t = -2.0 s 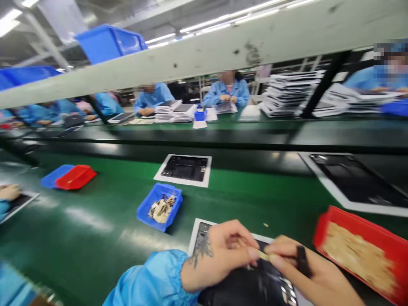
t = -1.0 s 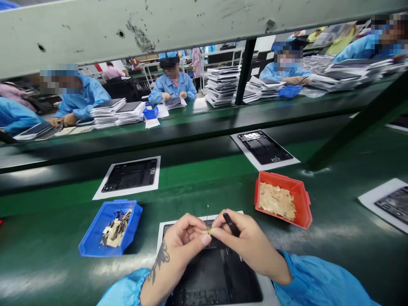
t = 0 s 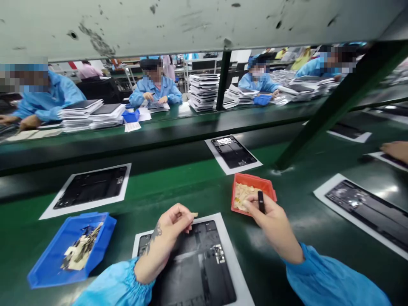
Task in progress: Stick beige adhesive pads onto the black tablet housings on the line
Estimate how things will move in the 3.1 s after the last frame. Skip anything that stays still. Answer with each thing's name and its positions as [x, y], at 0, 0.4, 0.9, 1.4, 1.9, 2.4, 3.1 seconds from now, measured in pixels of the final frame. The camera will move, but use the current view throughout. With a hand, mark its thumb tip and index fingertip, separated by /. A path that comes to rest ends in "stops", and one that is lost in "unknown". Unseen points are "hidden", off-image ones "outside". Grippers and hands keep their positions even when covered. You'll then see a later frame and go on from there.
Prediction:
black tweezers: [261, 201] [285, 198] [272, 204] [268, 208] [261, 217] [260, 220] [268, 204]
small flex piece with beige adhesive backing: [194, 215] [251, 194] [250, 207] [247, 211] [244, 208] [243, 216] [214, 223]
left hand: [194, 213]/[190, 221] [245, 199]/[256, 194] [247, 203]/[245, 208] [247, 210]/[242, 214] [243, 209]/[244, 213] [244, 217]/[243, 224] [212, 219]/[206, 215]
right hand: [244, 201]/[246, 203] [267, 193]/[269, 193] [257, 204]/[255, 205] [252, 207]/[251, 207] [249, 210]/[247, 213] [249, 216]/[252, 227] [266, 202]/[258, 194]

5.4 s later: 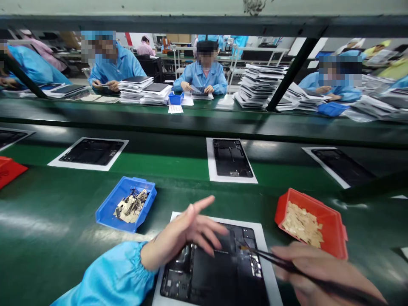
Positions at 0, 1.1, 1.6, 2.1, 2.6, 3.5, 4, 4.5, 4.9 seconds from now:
black tweezers: [306, 275] [211, 205] [205, 211] [206, 216] stops
small flex piece with beige adhesive backing: [244, 248] [187, 222] [187, 224] stops
left hand: [197, 210]/[212, 202] [181, 232]/[184, 234] [183, 236]/[190, 232] [179, 239]/[187, 236] [179, 239]/[186, 235] [179, 239]/[186, 236] [179, 238]/[185, 236] [181, 236]/[187, 231] [181, 237]/[187, 227]
right hand: [288, 264]/[295, 258] [200, 207]/[207, 208] [198, 209]/[202, 211] [195, 217]/[198, 221] stops

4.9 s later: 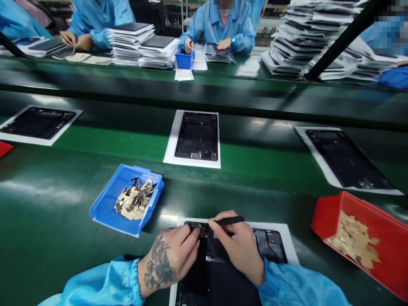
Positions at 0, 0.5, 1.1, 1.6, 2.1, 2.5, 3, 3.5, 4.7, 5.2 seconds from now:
black tweezers: [227, 221] [228, 221] [229, 223] [231, 220] [231, 220] [230, 221] [229, 220] [229, 221] [236, 223] [234, 226]
left hand: [195, 243]/[202, 230] [195, 242]/[199, 234] [194, 242]/[199, 238] [195, 241]/[198, 240] [195, 244]/[200, 236] [196, 241]/[198, 237] [195, 241]/[199, 237] [195, 241]/[199, 238] [196, 240]/[199, 225] [198, 243]/[199, 226]

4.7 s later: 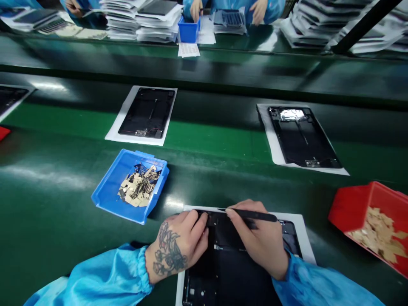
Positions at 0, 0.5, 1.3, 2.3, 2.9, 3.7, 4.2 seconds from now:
black tweezers: [251, 214] [248, 217] [246, 210] [259, 213] [254, 201] [238, 223] [247, 212]
left hand: [205, 229]/[207, 215] [207, 233]/[208, 216] [209, 238]/[208, 215] [214, 242]/[218, 215] [210, 242]/[217, 219] [210, 241]/[218, 220] [206, 236]/[213, 217]
right hand: [231, 209]/[232, 212] [229, 212]/[230, 213] [230, 207]/[233, 210] [240, 211]/[243, 213] [238, 198]/[240, 193] [221, 222]/[222, 222] [232, 208]/[231, 209]

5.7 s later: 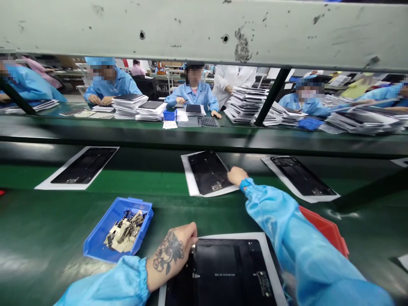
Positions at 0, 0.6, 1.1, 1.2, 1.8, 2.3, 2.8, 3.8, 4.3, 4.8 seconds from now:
black tweezers: hidden hidden hidden hidden [251, 227] [239, 231] stops
small flex piece with beige adhesive backing: hidden hidden hidden hidden hidden hidden hidden hidden [114, 225] [127, 223]
black tablet housing on white sheet: [220, 274] [153, 166] stops
black tablet housing on white sheet: [209, 172] [253, 170] [237, 179] [239, 208] [232, 279] [217, 274] [242, 300] stops
left hand: [194, 235]/[194, 242] [178, 143]/[181, 135] unknown
right hand: [227, 175]/[231, 175] [275, 167]/[281, 170] [284, 182]/[271, 176] [294, 195]/[280, 189] [252, 235]/[259, 240] [236, 232]/[236, 236] stops

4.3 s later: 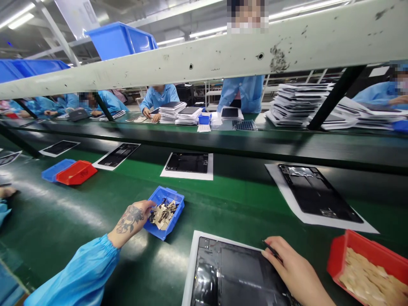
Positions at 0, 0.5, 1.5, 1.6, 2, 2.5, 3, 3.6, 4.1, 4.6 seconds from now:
black tweezers: [272, 249] [273, 249] outside outside outside outside outside outside outside outside
small flex piece with beige adhesive backing: [155, 208] [166, 208] outside outside outside outside [382, 293] outside [386, 305] outside
left hand: [149, 207]/[155, 206] [164, 210]/[168, 206] outside outside outside [401, 303]/[377, 300] [388, 291]/[372, 293] outside [392, 303]/outside [381, 303]/outside
right hand: [266, 249]/[265, 250] [268, 249]/[266, 250] outside outside outside outside outside outside outside outside

